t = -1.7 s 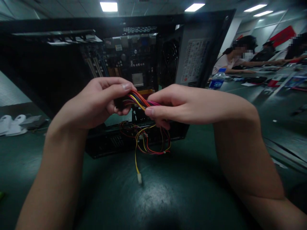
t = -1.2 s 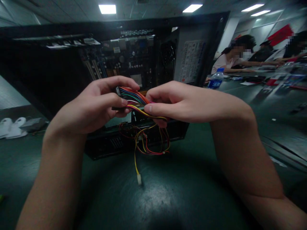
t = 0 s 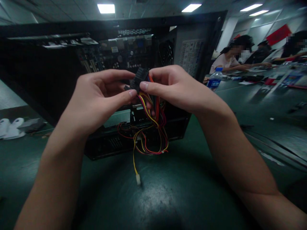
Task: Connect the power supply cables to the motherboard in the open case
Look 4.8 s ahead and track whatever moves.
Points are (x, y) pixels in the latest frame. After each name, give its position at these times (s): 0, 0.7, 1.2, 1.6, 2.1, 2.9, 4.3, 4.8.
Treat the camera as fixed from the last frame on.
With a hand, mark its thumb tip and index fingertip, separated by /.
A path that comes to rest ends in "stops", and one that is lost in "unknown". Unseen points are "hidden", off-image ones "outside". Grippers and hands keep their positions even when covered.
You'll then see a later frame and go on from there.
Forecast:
multicolored power supply cable bundle with black connector: (149, 102) (151, 98) (151, 101) (143, 105) (143, 106) (139, 110) (137, 118) (135, 117)
left hand: (135, 98)/(133, 77) (131, 83)/(127, 73) (140, 89)/(132, 78) (130, 80)/(124, 74) (133, 81)/(125, 77) (137, 98)/(140, 91) (132, 110)/(136, 111) (132, 111)/(135, 111)
right hand: (131, 83)/(143, 97) (139, 74)/(148, 79) (132, 76)/(143, 81) (128, 82)/(141, 88) (132, 82)/(143, 87) (143, 92)/(134, 89) (142, 109)/(140, 108) (143, 108)/(140, 108)

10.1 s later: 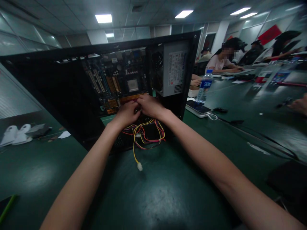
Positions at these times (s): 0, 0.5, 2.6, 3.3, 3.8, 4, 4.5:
multicolored power supply cable bundle with black connector: (141, 121) (142, 126) (144, 126) (137, 117) (132, 112) (133, 112) (135, 115)
left hand: (140, 111)/(140, 109) (135, 117)/(139, 113) (142, 118)/(141, 122) (137, 99)/(139, 101) (122, 90)/(123, 100) (125, 95)/(128, 103) (126, 97)/(126, 97)
right hand: (142, 104)/(139, 106) (137, 113)/(128, 109) unknown

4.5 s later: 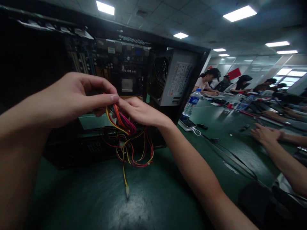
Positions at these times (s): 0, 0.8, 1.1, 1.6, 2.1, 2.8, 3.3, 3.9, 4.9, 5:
multicolored power supply cable bundle with black connector: (125, 121) (135, 120) (141, 124) (143, 122) (131, 111) (124, 121) stops
left hand: (119, 98)/(117, 98) (127, 117)/(138, 95) (131, 128)/(145, 106) (133, 117)/(141, 99) (112, 97)/(125, 77) (121, 111)/(121, 111) (120, 114)/(124, 111) (120, 114)/(121, 112) stops
right hand: (109, 100)/(118, 118) (126, 122)/(135, 130) (135, 124)/(141, 128) (135, 109)/(138, 113) (139, 86)/(117, 74) (138, 113)/(132, 113) (138, 118)/(134, 116) stops

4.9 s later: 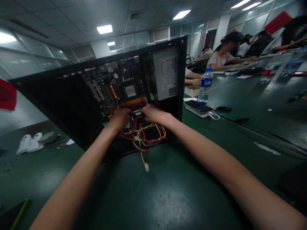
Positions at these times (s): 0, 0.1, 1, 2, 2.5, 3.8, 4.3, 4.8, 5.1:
left hand: (131, 116)/(134, 115) (131, 116)/(134, 115) (132, 114)/(134, 115) (133, 115)/(133, 115) (133, 114)/(134, 114) (133, 114)/(134, 114) (132, 114)/(135, 116) (132, 113)/(135, 114) (117, 107)/(120, 105)
right hand: (146, 117)/(144, 117) (146, 117)/(144, 117) (143, 116)/(142, 115) (140, 113)/(138, 111) (140, 112)/(138, 111) (143, 112)/(139, 112) (144, 110)/(141, 111) (142, 110)/(141, 111) (140, 114)/(140, 115)

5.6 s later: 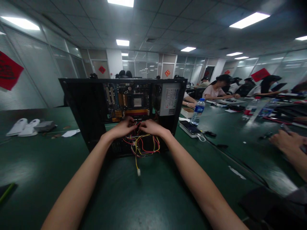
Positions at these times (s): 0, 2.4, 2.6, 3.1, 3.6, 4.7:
multicolored power supply cable bundle with black connector: (137, 130) (143, 129) (143, 130) (141, 136) (144, 138) (142, 138)
left hand: (137, 127)/(134, 124) (135, 127)/(135, 127) (140, 130)/(138, 131) (139, 133)/(136, 135) (122, 137)/(118, 137) (137, 146)/(139, 138)
right hand: (140, 128)/(139, 130) (168, 212)/(179, 205) (147, 134)/(153, 138) (141, 132)/(143, 134) (148, 139)/(149, 140) (142, 145)/(153, 145)

